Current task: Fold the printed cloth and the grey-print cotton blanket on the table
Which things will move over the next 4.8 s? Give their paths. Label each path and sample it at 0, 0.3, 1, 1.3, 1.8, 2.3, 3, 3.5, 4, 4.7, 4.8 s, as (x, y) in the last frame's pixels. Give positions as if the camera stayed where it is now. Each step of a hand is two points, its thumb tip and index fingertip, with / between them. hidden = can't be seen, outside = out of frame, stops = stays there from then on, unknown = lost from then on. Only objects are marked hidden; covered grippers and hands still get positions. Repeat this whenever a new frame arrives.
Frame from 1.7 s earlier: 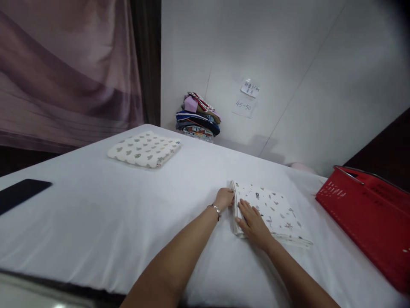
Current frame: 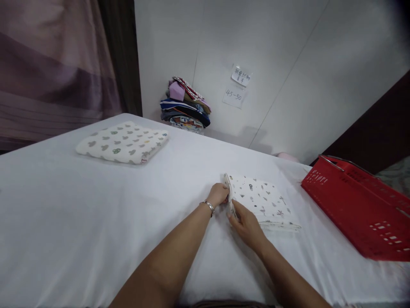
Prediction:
right hand: (231, 214)/(230, 201) (229, 199)/(231, 192) (237, 197)/(233, 190) (236, 196)/(232, 190) (236, 196)/(232, 191) (235, 192)/(233, 191) (235, 193)/(232, 192) (261, 197)/(259, 191) (264, 198)/(266, 192) (237, 191)/(232, 187) (237, 191)/(234, 192)

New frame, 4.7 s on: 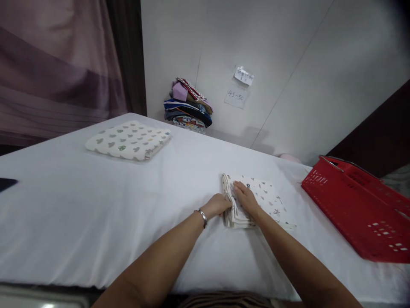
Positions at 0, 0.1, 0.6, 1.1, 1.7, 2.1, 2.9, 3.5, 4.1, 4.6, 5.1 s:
left hand: (231, 206)/(227, 210) (231, 206)/(227, 210) (230, 206)/(228, 208) (231, 195)/(226, 203) (232, 194)/(226, 204) (233, 197)/(227, 204) (231, 205)/(228, 206) (232, 199)/(227, 206) (233, 200)/(226, 207) (231, 202)/(227, 209) (229, 202)/(227, 209)
right hand: (235, 188)/(231, 185) (235, 188)/(232, 189) (234, 196)/(234, 197) (230, 198)/(232, 198) (231, 197)/(234, 200) (236, 197)/(237, 200) (235, 198)/(235, 199) (232, 198)/(233, 201) (239, 188)/(237, 182) (236, 184)/(237, 176) (228, 191)/(226, 183)

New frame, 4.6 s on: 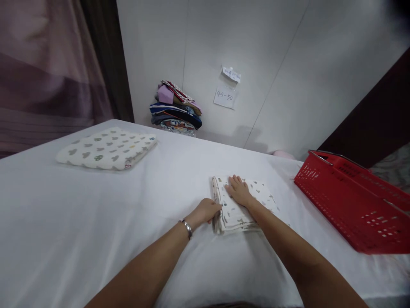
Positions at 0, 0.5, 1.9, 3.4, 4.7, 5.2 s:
folded white printed cloth: (245, 204) (248, 203) (251, 202) (251, 208) stops
left hand: (220, 207)/(216, 216) (218, 208)/(216, 215) (234, 194)/(226, 185) (220, 206)/(214, 209) (222, 217)/(212, 216) (225, 220)/(215, 221)
right hand: (226, 187)/(228, 178) (217, 196)/(215, 187) (212, 253)/(211, 226) (280, 216)/(280, 225) unknown

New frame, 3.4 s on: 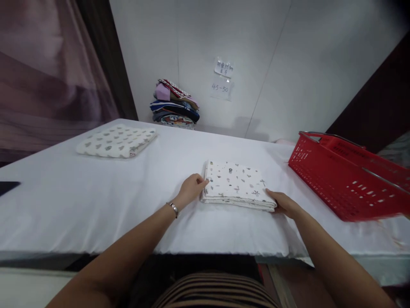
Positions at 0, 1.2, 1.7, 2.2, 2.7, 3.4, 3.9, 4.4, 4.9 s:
folded white printed cloth: (237, 184) (237, 186) (237, 186) (232, 187) (226, 192) (225, 194) (212, 174) (202, 166) (200, 163)
left hand: (208, 181)/(203, 185) (210, 190)/(203, 191) (211, 192)/(204, 194) (204, 185)/(200, 185) (194, 186)/(190, 185) (191, 190)/(190, 185) (181, 175)/(179, 170) (171, 169)/(169, 164) (173, 169)/(169, 163)

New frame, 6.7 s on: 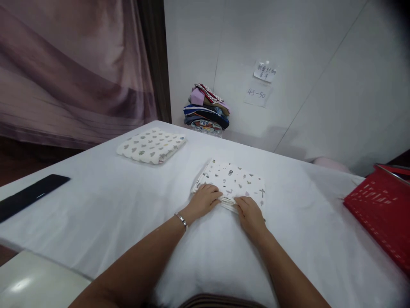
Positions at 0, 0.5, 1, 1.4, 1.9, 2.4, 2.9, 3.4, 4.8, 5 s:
folded white printed cloth: (231, 184) (230, 184) (229, 186) (228, 187) (230, 187) (235, 193) (235, 193) (235, 193) (234, 195) (235, 196)
left hand: (221, 201)/(223, 198) (220, 199)/(221, 198) (217, 201)/(227, 197) (215, 201)/(224, 200) (214, 201)/(223, 201) (223, 209)/(229, 197) (215, 201)/(219, 193) (208, 179)/(210, 172) (213, 181)/(212, 171) (215, 183)/(215, 173)
right hand: (238, 205)/(233, 200) (239, 208)/(234, 202) (240, 207)/(234, 202) (238, 210)/(233, 205) (254, 226)/(246, 212) (256, 228)/(245, 214) (223, 217)/(222, 197) (223, 218)/(222, 198) (249, 179)/(253, 179) (254, 185)/(260, 185)

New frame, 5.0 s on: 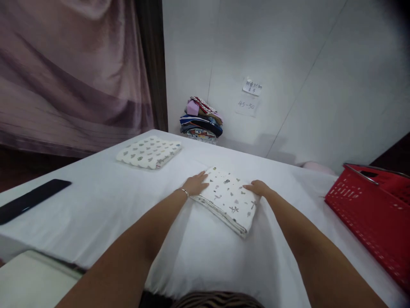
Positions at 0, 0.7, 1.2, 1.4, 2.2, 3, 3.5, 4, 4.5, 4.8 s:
folded white printed cloth: (226, 197) (237, 201) (236, 203) (236, 203) (235, 202) (237, 205) stops
left hand: (208, 185)/(209, 177) (221, 201)/(222, 193) (220, 210)/(225, 201) (219, 213)/(226, 206) (225, 218)/(231, 214) (201, 192)/(202, 189) (198, 189)/(198, 191) (201, 188)/(200, 190) (202, 187)/(200, 190) (200, 188)/(196, 192)
right hand: (244, 187)/(250, 188) (234, 235)/(231, 215) (246, 247)/(239, 229) (252, 245)/(244, 230) (253, 242)/(245, 233) (253, 250)/(243, 241) (253, 251)/(244, 237) stops

